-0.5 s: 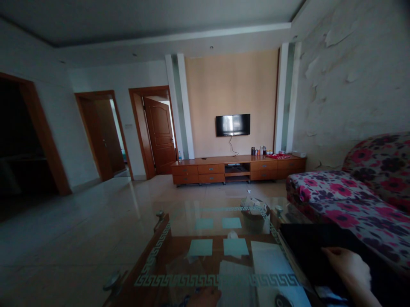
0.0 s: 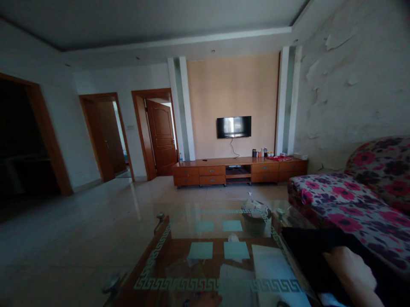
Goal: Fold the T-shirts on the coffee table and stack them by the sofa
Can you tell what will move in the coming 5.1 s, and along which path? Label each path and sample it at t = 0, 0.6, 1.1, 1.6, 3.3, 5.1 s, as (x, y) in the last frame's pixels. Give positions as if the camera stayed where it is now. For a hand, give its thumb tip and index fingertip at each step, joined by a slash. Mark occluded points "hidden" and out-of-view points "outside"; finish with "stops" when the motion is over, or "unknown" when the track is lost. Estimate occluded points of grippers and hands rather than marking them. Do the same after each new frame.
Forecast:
black T-shirt: (320, 258) (306, 224) (180, 248) (140, 255) (141, 278) (141, 278)
black T-shirt: hidden hidden (345, 264) (337, 264) (161, 238) (186, 238)
dark navy T-shirt: hidden hidden hidden hidden (333, 265) (142, 225)
right hand: (325, 252)/(330, 258) (303, 203)/(296, 201) (267, 230)/(264, 233) (324, 259)/(329, 258) (323, 259)/(329, 257) (298, 230)/(296, 232)

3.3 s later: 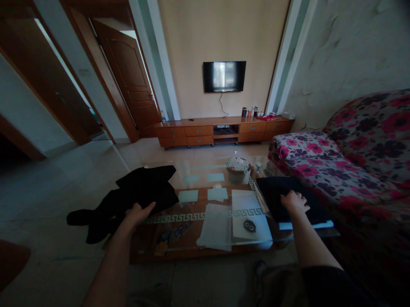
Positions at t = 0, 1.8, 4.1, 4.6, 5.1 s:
black T-shirt: (144, 189) (161, 188) stops
dark navy T-shirt: (290, 198) (122, 180) hidden hidden hidden
gray T-shirt: hidden (300, 205) hidden (109, 220) (109, 220)
blue T-shirt: hidden hidden (301, 205) (293, 202) hidden
left hand: (154, 201)/(144, 204) (137, 196)/(130, 188) unknown
right hand: (284, 195)/(288, 193) (270, 176)/(268, 178) (259, 174)/(259, 175) (283, 202)/(287, 200) unknown

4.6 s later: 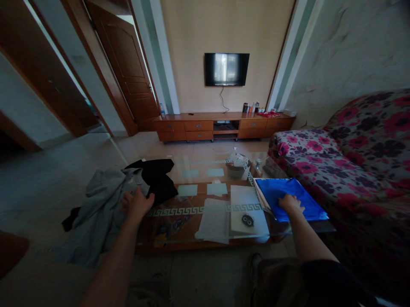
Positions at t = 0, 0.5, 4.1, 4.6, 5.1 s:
blue T-shirt: (291, 198) hidden (207, 216) (98, 211) (102, 213)
left hand: (153, 193)/(141, 189) (166, 189)/(164, 185) (217, 213)/(221, 209) (135, 201)/(126, 193) (147, 194)/(132, 195)

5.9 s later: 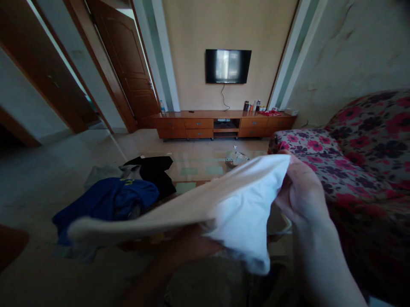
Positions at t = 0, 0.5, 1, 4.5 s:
white T-shirt with dark print: (231, 207) (227, 203) (225, 199) (224, 207)
right hand: (286, 158)/(279, 160) (237, 199)/(230, 186) (247, 170)/(244, 176) unknown

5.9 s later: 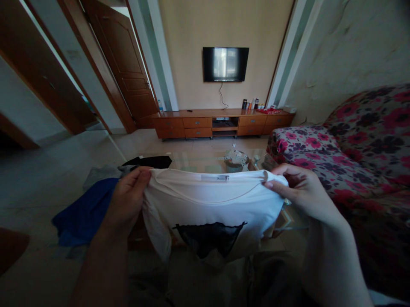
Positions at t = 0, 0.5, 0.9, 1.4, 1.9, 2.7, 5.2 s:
white T-shirt with dark print: (211, 213) (213, 214) (223, 213) (229, 218) (229, 217) (226, 217) (209, 291)
left hand: (152, 171)/(155, 172) (154, 177)/(156, 176) (160, 190)/(161, 189) (167, 184)/(173, 183) (171, 187)/(170, 188) (171, 200)/(172, 191) (41, 196)/(59, 169)
right hand: (267, 185)/(269, 180) (274, 175)/(274, 175) (285, 169)/(282, 170) (293, 184)/(292, 185) (293, 177)/(291, 177) (293, 176)/(288, 180) outside/(406, 157)

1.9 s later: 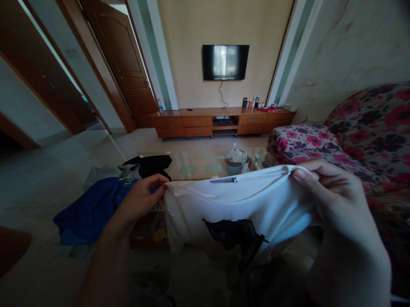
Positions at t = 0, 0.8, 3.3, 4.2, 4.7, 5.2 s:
white T-shirt with dark print: (231, 215) (227, 215) (212, 289) (256, 238) (235, 200) (230, 205)
left hand: (172, 186)/(171, 186) (172, 199)/(173, 190) (42, 194)/(59, 167) (83, 177)/(97, 154) (178, 163)/(181, 163) (195, 168)/(194, 174)
right hand: (296, 175)/(293, 175) (296, 173)/(291, 178) outside outside (290, 156)/(293, 158) (262, 174)/(264, 175)

